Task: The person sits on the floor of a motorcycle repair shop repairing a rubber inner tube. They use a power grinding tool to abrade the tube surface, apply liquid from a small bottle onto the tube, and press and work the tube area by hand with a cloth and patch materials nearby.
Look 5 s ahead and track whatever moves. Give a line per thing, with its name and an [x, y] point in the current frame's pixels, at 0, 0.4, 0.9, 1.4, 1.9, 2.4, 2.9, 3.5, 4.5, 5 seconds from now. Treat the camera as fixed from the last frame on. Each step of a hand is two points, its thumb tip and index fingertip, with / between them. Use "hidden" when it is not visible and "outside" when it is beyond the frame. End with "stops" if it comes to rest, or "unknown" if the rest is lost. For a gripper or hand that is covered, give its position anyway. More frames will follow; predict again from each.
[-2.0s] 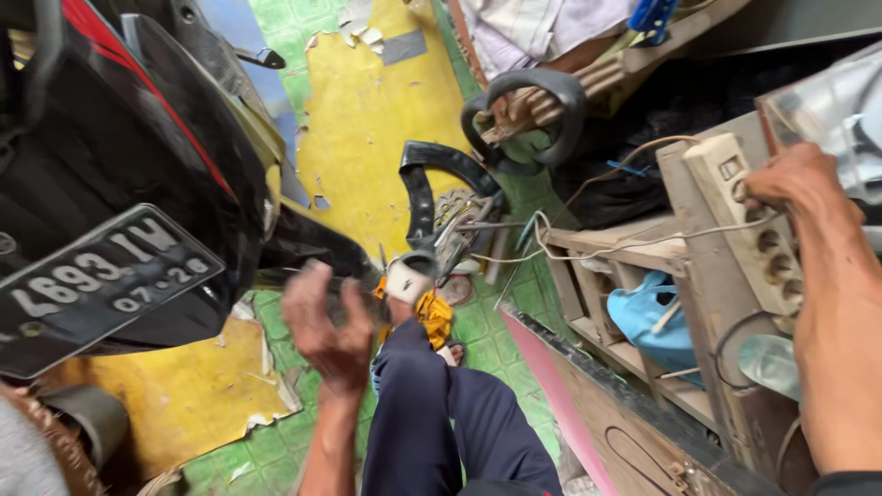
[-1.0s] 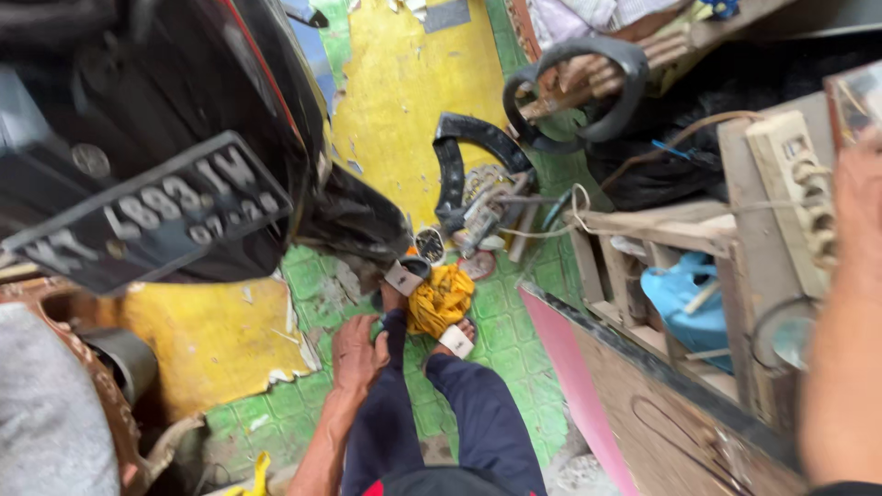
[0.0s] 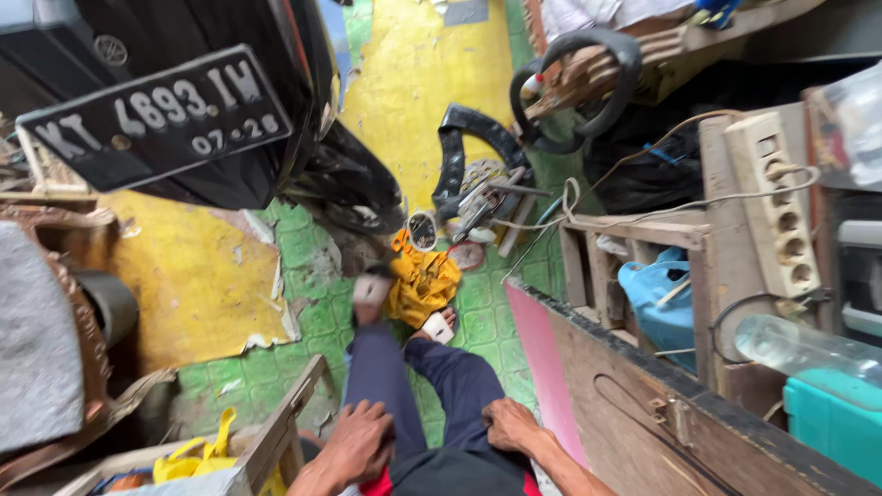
small white tub of screws: [422, 230] [422, 230] [422, 230] [422, 230] [424, 232] [424, 237] [441, 263] [487, 276] stops
red-rimmed oval lid: [466, 255] [466, 255] [466, 255] [466, 255] [460, 257] [445, 243] [449, 260] [492, 269] [507, 279] [489, 268]
left hand: [389, 451]/[389, 432] [361, 481]/[372, 452] [328, 486]/[332, 471] [403, 317]/[397, 313] [421, 231]/[407, 222] [417, 240]/[414, 229] [438, 260]/[439, 249] [482, 269]/[483, 254] [485, 264]/[481, 262] [477, 262]/[476, 272]
right hand: [498, 429]/[488, 425] [484, 433]/[479, 433] [489, 489]/[490, 490] [483, 299]/[482, 289] [463, 271]/[461, 241] [434, 258]/[457, 239] [448, 262]/[468, 245] [496, 263]/[513, 259] [502, 280]/[512, 267] [478, 275]/[515, 264]

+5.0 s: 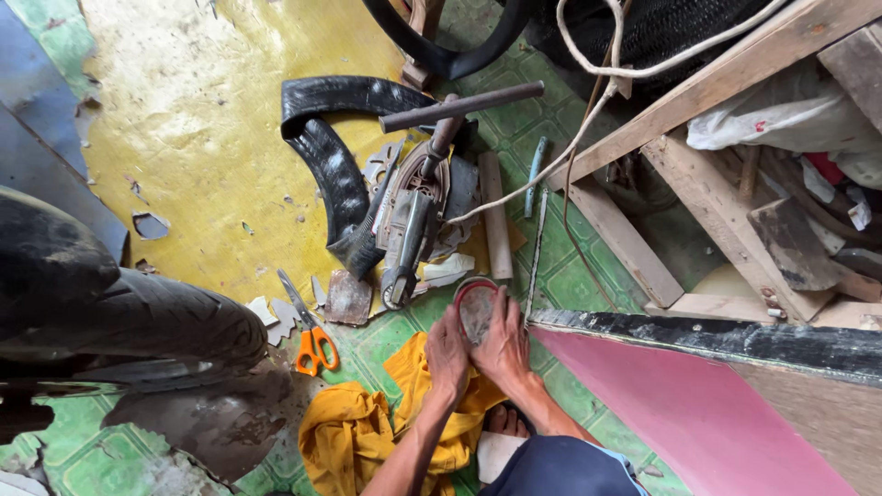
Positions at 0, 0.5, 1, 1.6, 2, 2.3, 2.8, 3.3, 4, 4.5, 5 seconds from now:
small white tub of screws: [478, 320] [488, 300] [488, 298] [494, 312] stops
red-rimmed oval lid: [477, 311] [489, 295] [489, 293] [499, 307] stops
orange-handled scissors: [311, 335] [311, 335] [325, 328] [441, 338] [496, 294] [505, 269] [504, 235] [520, 268] stops
white bottle with red cap: outside outside outside outside outside outside outside outside hidden hidden [329, 47]
short pale pipe: [495, 216] [495, 216] [495, 216] [495, 199] [512, 197] [511, 197] [511, 199] [511, 209] [510, 224] stops
left hand: [453, 311]/[461, 328] [388, 333]/[381, 322] [350, 336]/[317, 332] [455, 358]/[431, 338] [514, 311]/[486, 290] [521, 291]/[504, 272] [400, 329]/[394, 314] [336, 282]/[322, 261] [354, 287]/[334, 274] [361, 290]/[340, 282] [362, 288]/[339, 280]
right hand: [466, 331]/[512, 283] [466, 314]/[519, 266] [470, 318]/[514, 263] [499, 249]/[515, 225] [520, 228]/[531, 219] [509, 255]/[509, 243] [510, 244]/[512, 237] [349, 146]/[341, 152] [415, 21]/[419, 23] [406, 10]/[412, 9] [344, 20]/[351, 15]

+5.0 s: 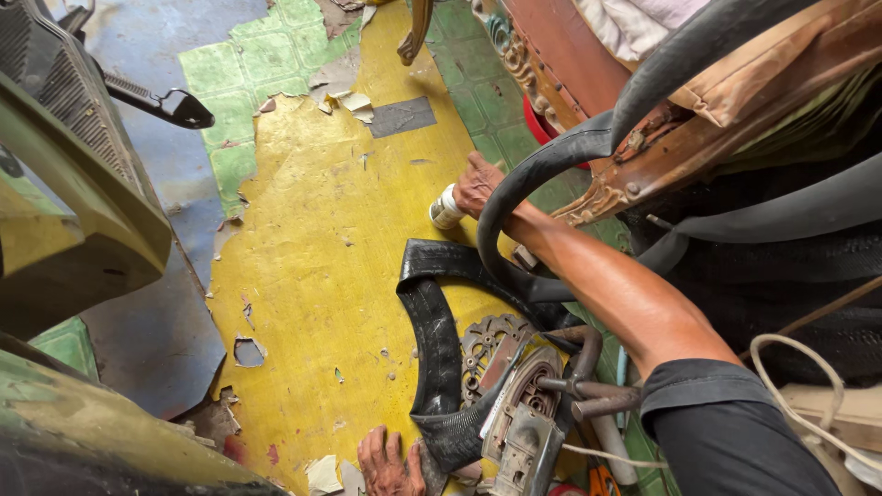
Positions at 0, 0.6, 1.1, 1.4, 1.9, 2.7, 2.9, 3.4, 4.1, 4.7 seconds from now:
white bottle with red cap: [449, 205] [449, 206] [447, 205] [443, 209] [397, 312] outside outside outside stops
worn square metal plate: [424, 483] [424, 483] [424, 483] [424, 483] [424, 483] [424, 483] [424, 483] [417, 447] [456, 492] hidden
left hand: [415, 442]/[394, 427] [416, 441]/[395, 427] [417, 445]/[397, 432] [417, 446]/[397, 433] [420, 428]/[395, 413] outside outside [427, 474]/[394, 432] [447, 490]/outside [418, 478]/[403, 457]
right hand: [471, 188]/[478, 185] [545, 278]/[549, 266] [448, 210]/[464, 180] [440, 200]/[452, 197] [396, 293]/[413, 280] [395, 489]/[401, 476] outside outside/[468, 490] [477, 490]/outside [547, 411]/[541, 410]

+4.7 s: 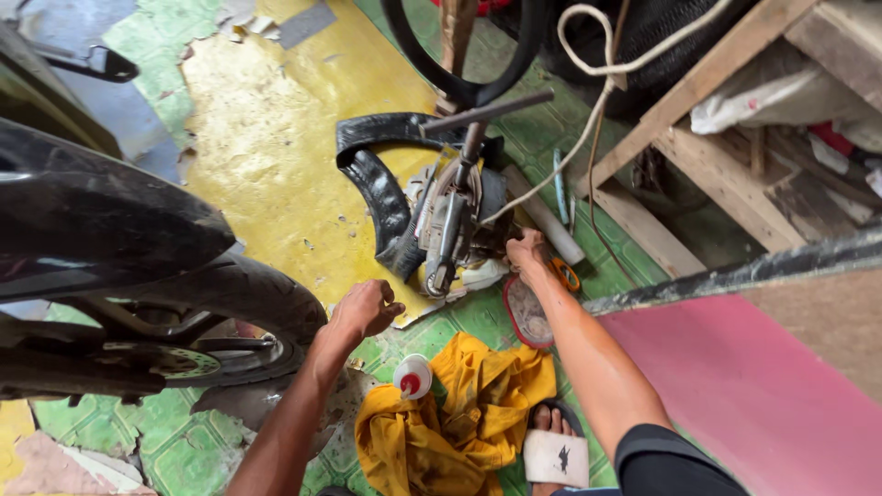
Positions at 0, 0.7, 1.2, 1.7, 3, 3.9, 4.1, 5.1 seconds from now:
yellow cloth: [455, 416] [455, 416] [455, 416] [455, 416] [449, 428] [461, 469] [458, 462] [457, 431]
left hand: [401, 309]/[387, 301] [406, 251]/[385, 248] [385, 208]/[377, 213] [406, 223]/[387, 227] [381, 229]/[364, 240] [505, 366]/[526, 389] [519, 384]/[540, 397] [355, 214]/[331, 222]
right hand: [507, 235]/[504, 238] [493, 265]/[495, 260] [536, 322]/[535, 313] [541, 310]/[552, 281] [491, 375]/[472, 352] [520, 460]/[509, 446] [527, 421]/[513, 405] [519, 324]/[512, 311]

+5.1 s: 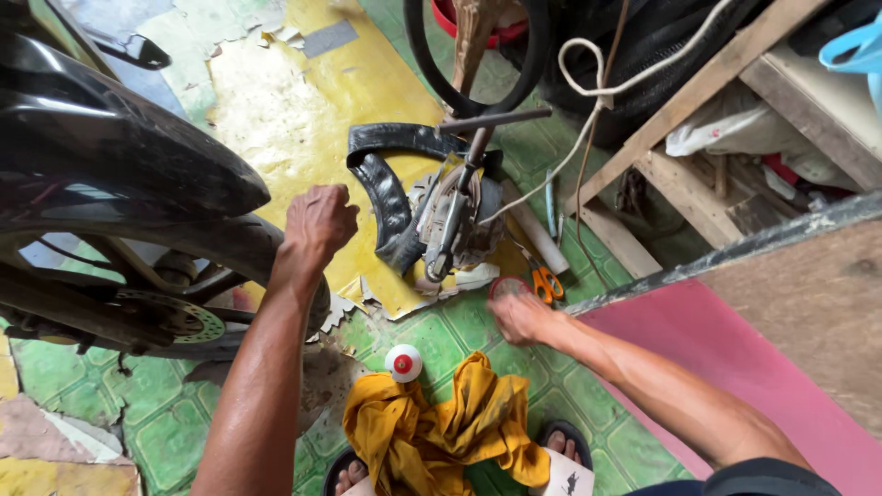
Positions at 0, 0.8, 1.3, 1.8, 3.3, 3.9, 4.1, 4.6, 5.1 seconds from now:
left hand: [363, 207]/[340, 212] [363, 223]/[350, 218] [360, 226]/[346, 220] [360, 228]/[347, 221] [355, 230]/[342, 223] [355, 231]/[341, 222] [350, 228]/[338, 227] [416, 223]/[397, 228] [459, 253]/[459, 207]
right hand: [503, 328]/[498, 316] [494, 339]/[493, 332] [488, 338]/[484, 331] [487, 340]/[483, 331] [496, 308]/[494, 305] [496, 308]/[493, 305] [493, 308]/[491, 304] [496, 307]/[493, 304] [504, 305]/[499, 305]

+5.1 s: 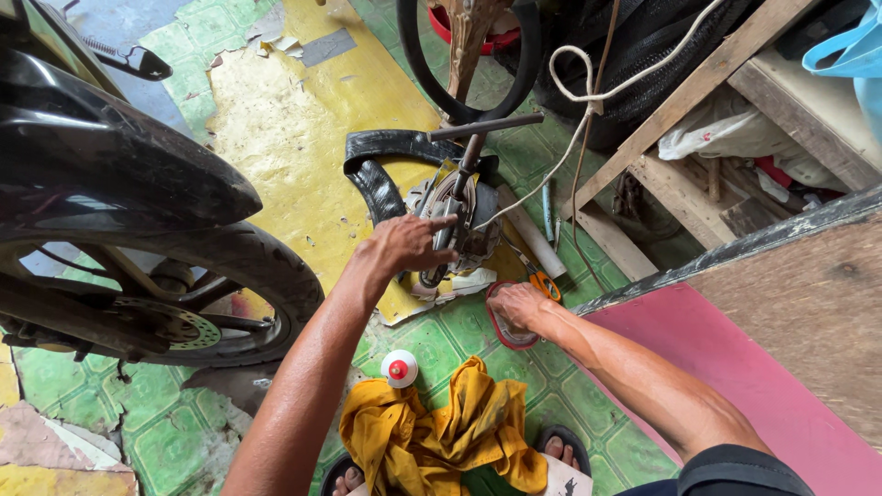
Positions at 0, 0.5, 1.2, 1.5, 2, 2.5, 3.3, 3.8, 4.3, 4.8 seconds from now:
left hand: [455, 260]/[455, 215] [444, 263]/[453, 229] [437, 260]/[448, 222] [434, 256]/[446, 221] [440, 218]/[442, 190] [444, 178]/[426, 118] [433, 197]/[426, 123] [430, 205]/[423, 126] stops
right hand: [501, 311]/[497, 311] [492, 296]/[495, 296] [471, 130]/[485, 120] [464, 137]/[479, 124] [462, 134]/[479, 109] [461, 135]/[478, 111] [461, 135]/[479, 119] stops

